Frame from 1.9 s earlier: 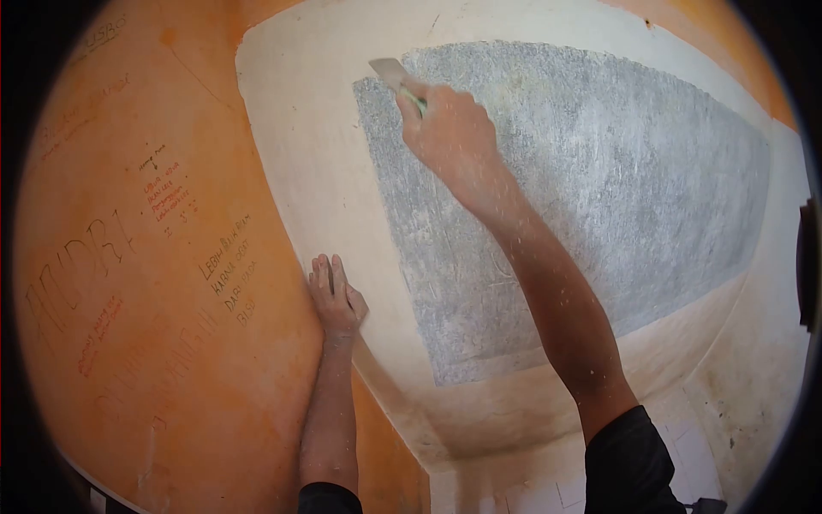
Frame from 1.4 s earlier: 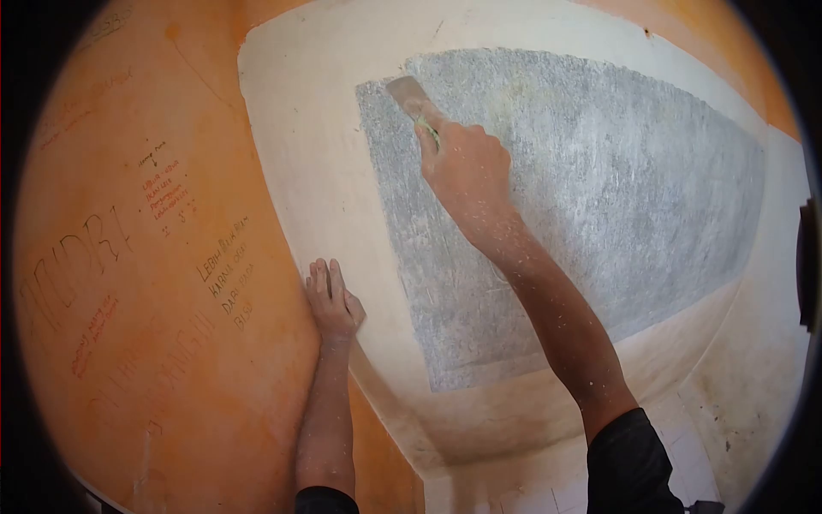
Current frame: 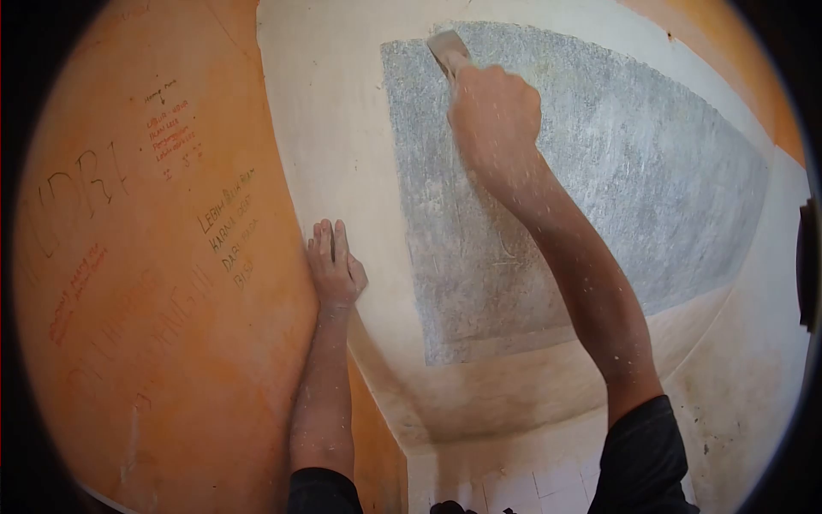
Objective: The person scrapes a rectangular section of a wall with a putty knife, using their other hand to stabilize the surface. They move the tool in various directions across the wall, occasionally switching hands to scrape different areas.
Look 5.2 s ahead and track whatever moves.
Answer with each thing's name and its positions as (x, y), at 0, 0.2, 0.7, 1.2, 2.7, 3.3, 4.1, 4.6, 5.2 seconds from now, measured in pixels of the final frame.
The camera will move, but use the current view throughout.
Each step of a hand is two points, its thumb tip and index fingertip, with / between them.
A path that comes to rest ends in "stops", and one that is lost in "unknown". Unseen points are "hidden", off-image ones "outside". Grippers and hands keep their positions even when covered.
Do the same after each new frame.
metal putty knife with green handle: (459, 66) (460, 55) (462, 62) (458, 63) (448, 54) (451, 68) (470, 88) (453, 64) (475, 84)
right hand: (460, 84)/(454, 68) (465, 68)/(456, 56) (482, 89)/(463, 67) (471, 87)/(456, 63) (449, 71)/(450, 60) (458, 85)/(457, 76) (475, 105)/(469, 88) (469, 81)/(464, 79) (486, 101)/(479, 97)

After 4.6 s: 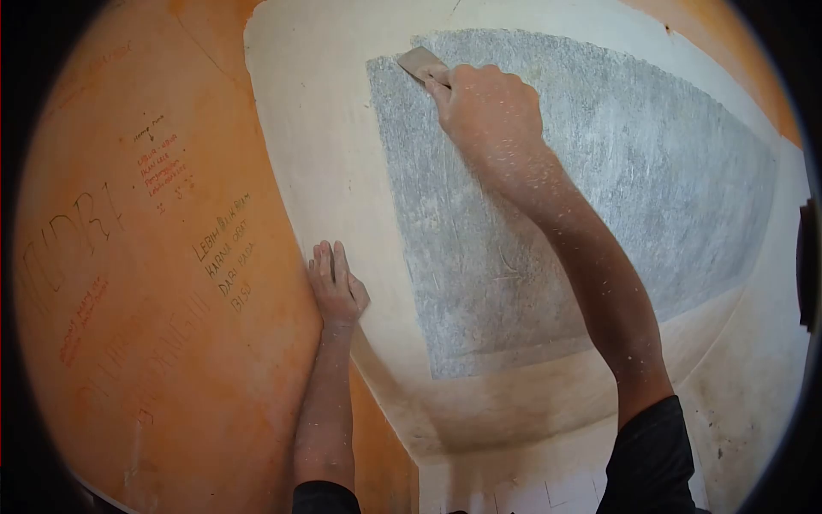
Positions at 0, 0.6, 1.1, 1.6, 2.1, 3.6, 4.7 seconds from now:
metal putty knife with green handle: (437, 78) (461, 98) (462, 77) (520, 306) (558, 261) (507, 242) (484, 212)
right hand: (454, 95)/(450, 92) (472, 114)/(467, 110) (466, 85)/(469, 74) (515, 322)/(525, 301) (557, 281)/(562, 259) (506, 268)/(508, 239) (486, 234)/(489, 211)

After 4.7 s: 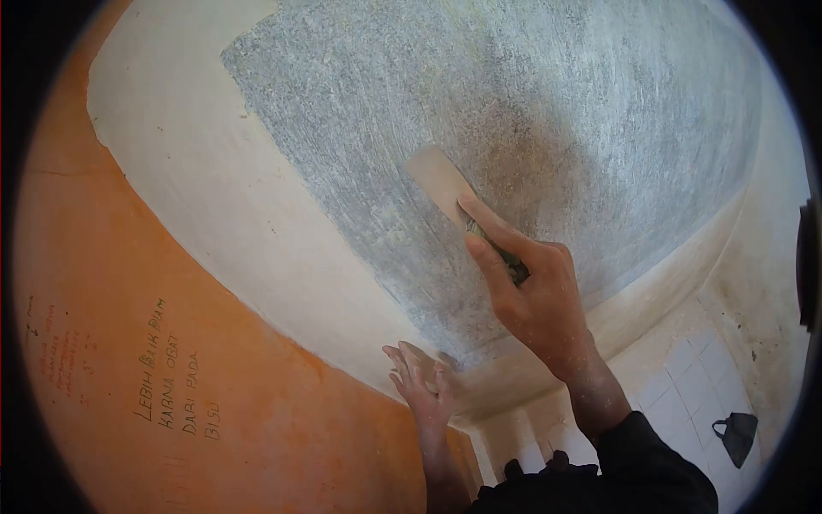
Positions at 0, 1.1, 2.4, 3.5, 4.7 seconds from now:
metal putty knife with green handle: (466, 212) (485, 243) (472, 222) (454, 271) (273, 80)
right hand: (479, 246)/(474, 207) (490, 270)/(490, 228) (483, 258)/(478, 217) (452, 310)/(447, 261) (532, 318)/(557, 274)

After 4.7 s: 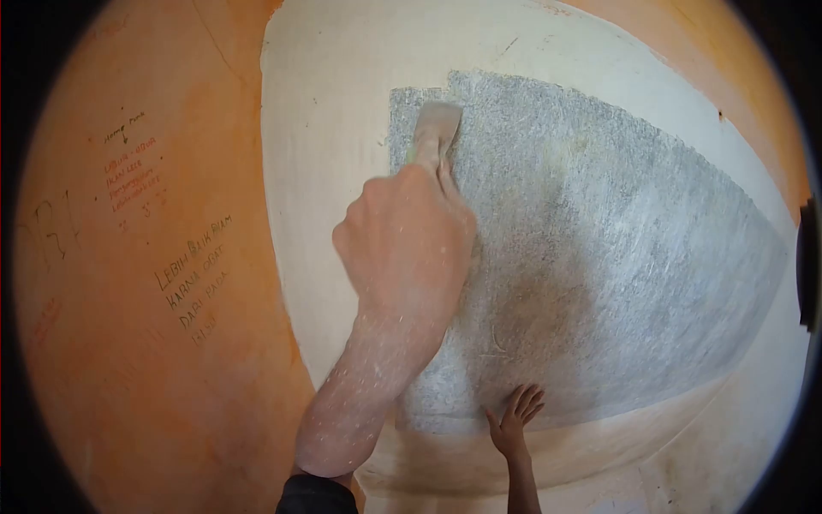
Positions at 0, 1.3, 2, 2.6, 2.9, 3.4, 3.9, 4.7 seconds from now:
metal putty knife with green handle: (433, 148) (435, 125) (429, 129) (441, 116) (432, 119) (427, 126) (409, 148) (431, 138)
left hand: (432, 174)/(424, 147) (443, 153)/(427, 159) (436, 156)/(429, 168) (446, 147)/(440, 155) (439, 154)/(424, 160) (434, 163)/(418, 163) (416, 169)/(400, 171) (438, 155)/(418, 156)
right hand: (484, 411)/(522, 385) (516, 364)/(534, 342) stops

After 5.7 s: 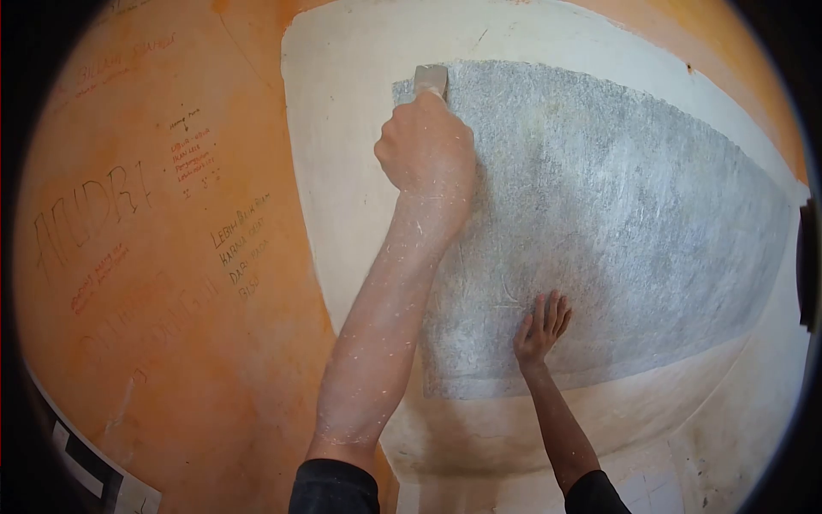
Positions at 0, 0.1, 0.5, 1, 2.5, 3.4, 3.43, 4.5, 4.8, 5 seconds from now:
metal putty knife with green handle: (429, 94) (426, 104) (424, 98) (422, 94) (431, 92) (421, 117) (421, 106) (404, 102) (402, 107) (404, 99)
left hand: (440, 109)/(430, 114) (438, 116)/(429, 123) (430, 119)/(423, 122) (436, 110)/(426, 109) (438, 109)/(426, 99) (427, 125)/(412, 109) (424, 121)/(408, 108) (411, 115)/(396, 106) (406, 122)/(392, 117) (412, 111)/(394, 111)
right hand: (529, 314)/(540, 294) (530, 315)/(541, 295) (530, 316)/(542, 294) (531, 316)/(542, 295) (498, 365)/(546, 345) (491, 384)/(538, 360) stops

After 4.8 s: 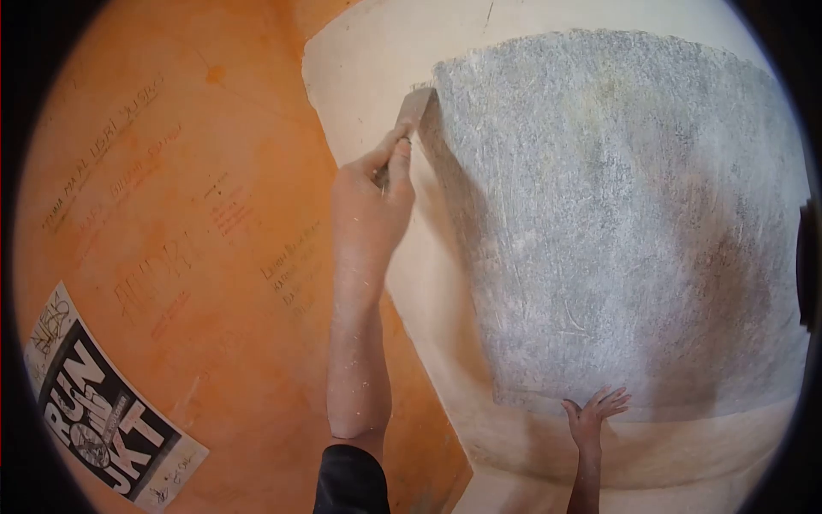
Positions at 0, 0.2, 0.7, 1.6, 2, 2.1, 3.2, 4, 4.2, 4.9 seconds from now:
metal putty knife with green handle: (403, 130) (401, 122) (402, 116) (394, 117) (397, 104) (389, 93) (421, 127) (408, 117) (417, 133) (424, 106)
left hand: (405, 150)/(401, 141) (406, 138)/(399, 135) (407, 138)/(403, 128) (396, 134)/(393, 129) (403, 128)/(395, 120) (396, 118)/(389, 114) (423, 144)/(415, 132) (415, 144)/(409, 136) (415, 144)/(417, 136) (429, 122)/(416, 113)

